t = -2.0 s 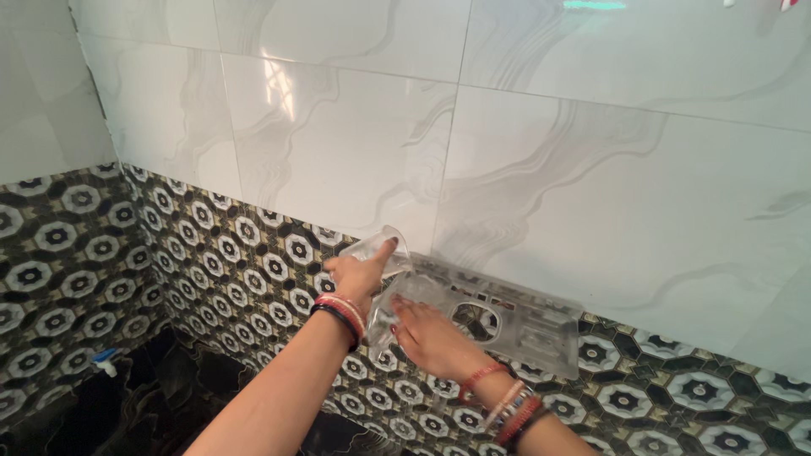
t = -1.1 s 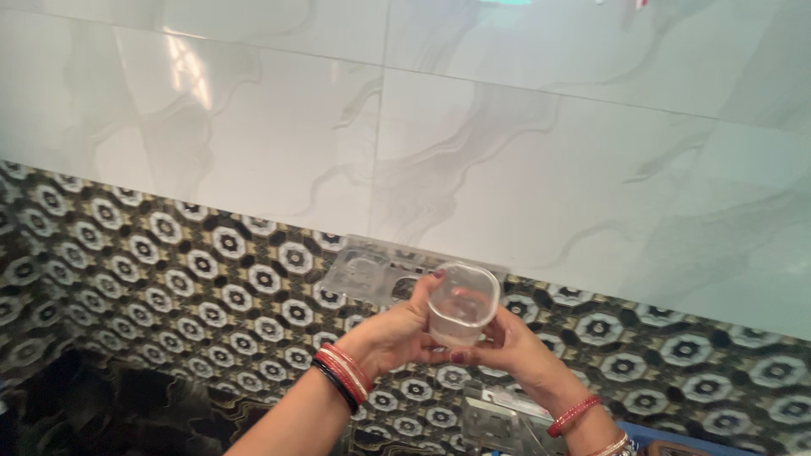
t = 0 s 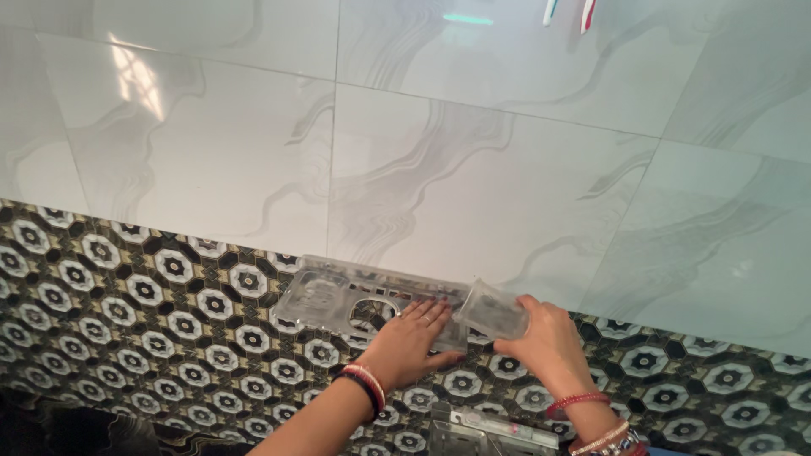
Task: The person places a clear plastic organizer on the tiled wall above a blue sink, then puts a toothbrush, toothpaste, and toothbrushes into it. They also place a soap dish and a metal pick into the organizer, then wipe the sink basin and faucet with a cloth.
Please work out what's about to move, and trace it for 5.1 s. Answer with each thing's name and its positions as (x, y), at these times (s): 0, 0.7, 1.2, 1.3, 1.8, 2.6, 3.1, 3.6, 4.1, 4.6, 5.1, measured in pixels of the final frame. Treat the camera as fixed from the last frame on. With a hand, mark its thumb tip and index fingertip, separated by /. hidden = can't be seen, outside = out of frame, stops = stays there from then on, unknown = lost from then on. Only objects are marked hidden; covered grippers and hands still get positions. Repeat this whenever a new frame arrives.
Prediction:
clear plastic cup: (494, 313) (486, 321) (360, 285) (352, 274) (421, 276) (409, 310) (388, 286) (382, 289) (372, 300) (380, 325) (379, 328)
left hand: (461, 355)/(446, 304) (379, 356)/(419, 333) (351, 313)/(356, 289) (334, 301)/(337, 276) (273, 338)/(274, 341) (315, 431)/(300, 380) (319, 444)/(295, 394) (310, 418)/(291, 383) (333, 409)/(318, 377) (338, 395)/(325, 367) (343, 385)/(338, 368)
right hand: (498, 350)/(521, 304) (499, 359)/(513, 313) (392, 310)/(371, 255) (383, 292)/(362, 241) (453, 287)/(426, 246) (452, 306)/(414, 280) (388, 323)/(403, 283) (380, 324)/(402, 291) (377, 332)/(389, 266) (390, 331)/(392, 320) (392, 331)/(387, 317)

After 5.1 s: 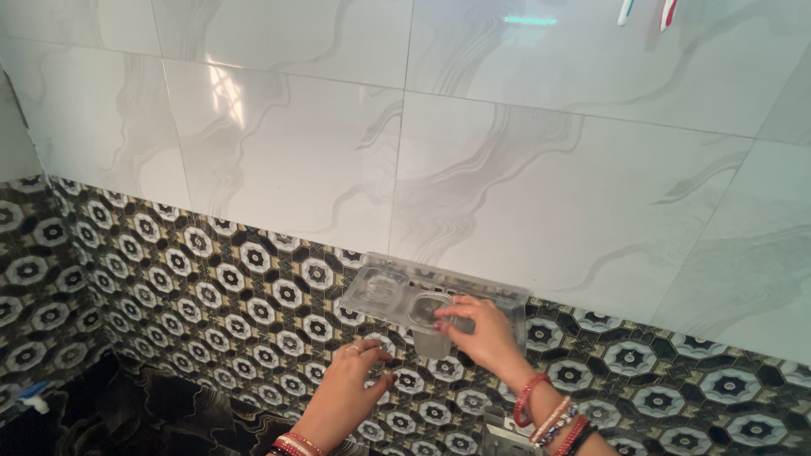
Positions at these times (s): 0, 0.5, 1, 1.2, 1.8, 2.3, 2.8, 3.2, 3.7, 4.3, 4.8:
left hand: (393, 378)/(389, 360) (384, 372)/(383, 364) (398, 363)/(395, 316) (387, 362)/(391, 319) (387, 351)/(396, 315) (389, 348)/(396, 313) (388, 347)/(397, 312) (386, 347)/(396, 312) (392, 355)/(399, 312) (346, 366)/(306, 322) (343, 366)/(308, 327)
right hand: (442, 330)/(438, 317) (491, 344)/(477, 325) (506, 323)/(491, 297) (507, 315)/(499, 281) (507, 303)/(494, 268) (506, 301)/(494, 269) (508, 301)/(495, 270) (518, 296)/(502, 267) (455, 289)/(436, 259) (380, 272)/(374, 238) (391, 274)/(379, 242)

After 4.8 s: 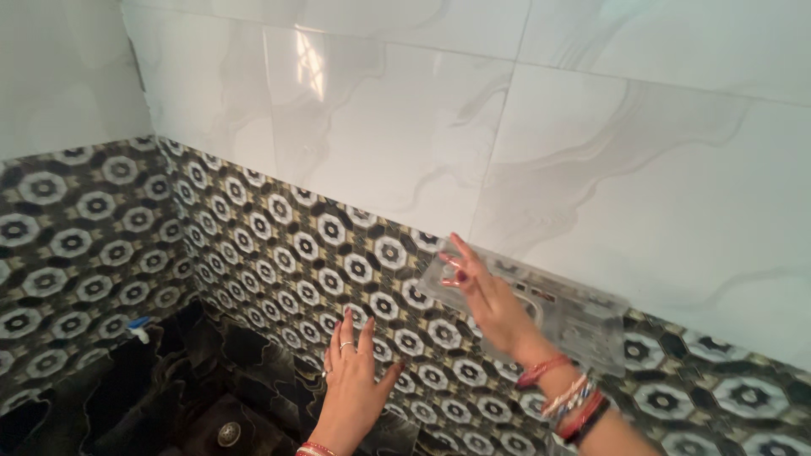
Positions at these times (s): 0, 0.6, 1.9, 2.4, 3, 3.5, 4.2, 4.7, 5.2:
black toothbrush: hidden outside hidden (729, 420) (643, 347) (647, 350) (484, 301) (478, 293) (476, 285)
left hand: (400, 363)/(369, 316) (445, 439)/(442, 399) outside/(479, 416) (519, 371)/(495, 315) (496, 371)/(490, 314) (481, 362)/(462, 303) (431, 332)/(420, 302) (424, 319)/(425, 300) (423, 317)/(424, 298)
right hand: (465, 276)/(455, 238) outside outside (710, 440)/(683, 402) (663, 380)/(631, 356) (677, 386)/(648, 365) (510, 329)/(484, 316) (512, 327)/(485, 314) (510, 319)/(487, 310)

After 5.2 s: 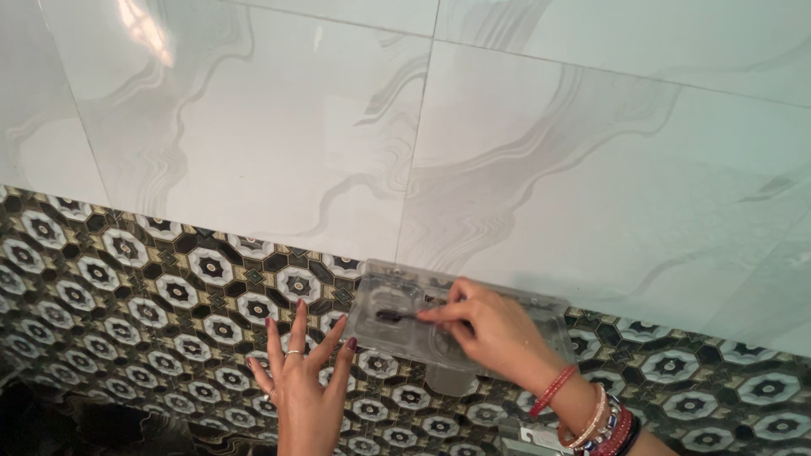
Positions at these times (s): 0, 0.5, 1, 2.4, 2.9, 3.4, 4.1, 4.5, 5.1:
black toothbrush: (424, 318) (429, 312) (435, 308) (432, 300) (421, 300) (437, 319) outside outside outside
left hand: (350, 347)/(347, 322) (353, 350)/(349, 326) (352, 348)/(348, 325) (352, 347)/(346, 320) (349, 346)/(346, 317) (352, 369)/(317, 338) outside outside outside
right hand: (451, 328)/(424, 323) (456, 323)/(426, 316) (458, 318)/(433, 310) (455, 305)/(430, 298) (445, 310)/(421, 306) (474, 345)/(442, 317) outside outside outside

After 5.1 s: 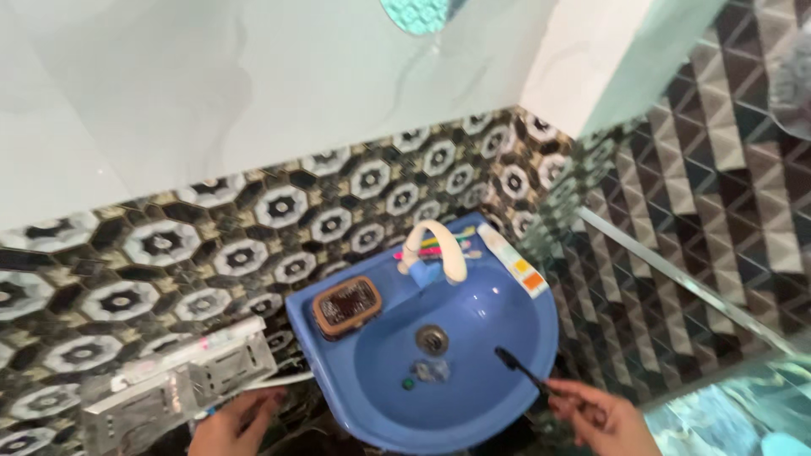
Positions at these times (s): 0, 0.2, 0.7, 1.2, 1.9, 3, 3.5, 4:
black toothbrush: (537, 383) (566, 375) (625, 290) (765, 59) hidden hidden hidden hidden
left hand: (275, 400)/(279, 391) (301, 365)/(303, 361) (407, 263)/(410, 253) (712, 48)/(719, 23) outside outside outside outside
right hand: (565, 410)/(552, 380) (589, 400)/(579, 376) (634, 295)/(623, 275) (773, 71)/(768, 47) unknown

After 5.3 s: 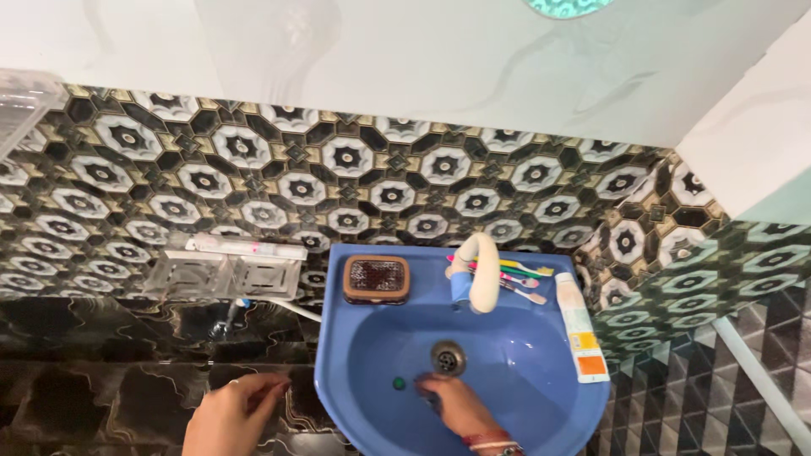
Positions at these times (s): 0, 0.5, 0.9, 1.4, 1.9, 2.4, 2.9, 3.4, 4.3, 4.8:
small green cap: (399, 383) (399, 383) (375, 371) (335, 352) (284, 328) outside hidden hidden hidden hidden
small metal pick: hidden (454, 388) (454, 388) (361, 351) (193, 283) outside outside hidden hidden hidden
crumpled clear plastic wrapper: (431, 396) (482, 388) hidden hidden hidden hidden hidden hidden (503, 370) (503, 370)
white and orange toothpaste tube: (580, 329) (580, 329) (580, 329) (580, 329) hidden hidden hidden hidden (578, 306) (593, 315)
left hand: (283, 386)/(281, 376) (369, 381)/(374, 372) (397, 383)/(404, 378) (385, 392)/(385, 378) (282, 339)/(280, 317) outside outside outside (348, 258)/(347, 254) (324, 265)/(325, 253)
right hand: (440, 401)/(420, 383) (488, 389)/(483, 375) (478, 383)/(474, 364) (442, 406)/(439, 397) unknown

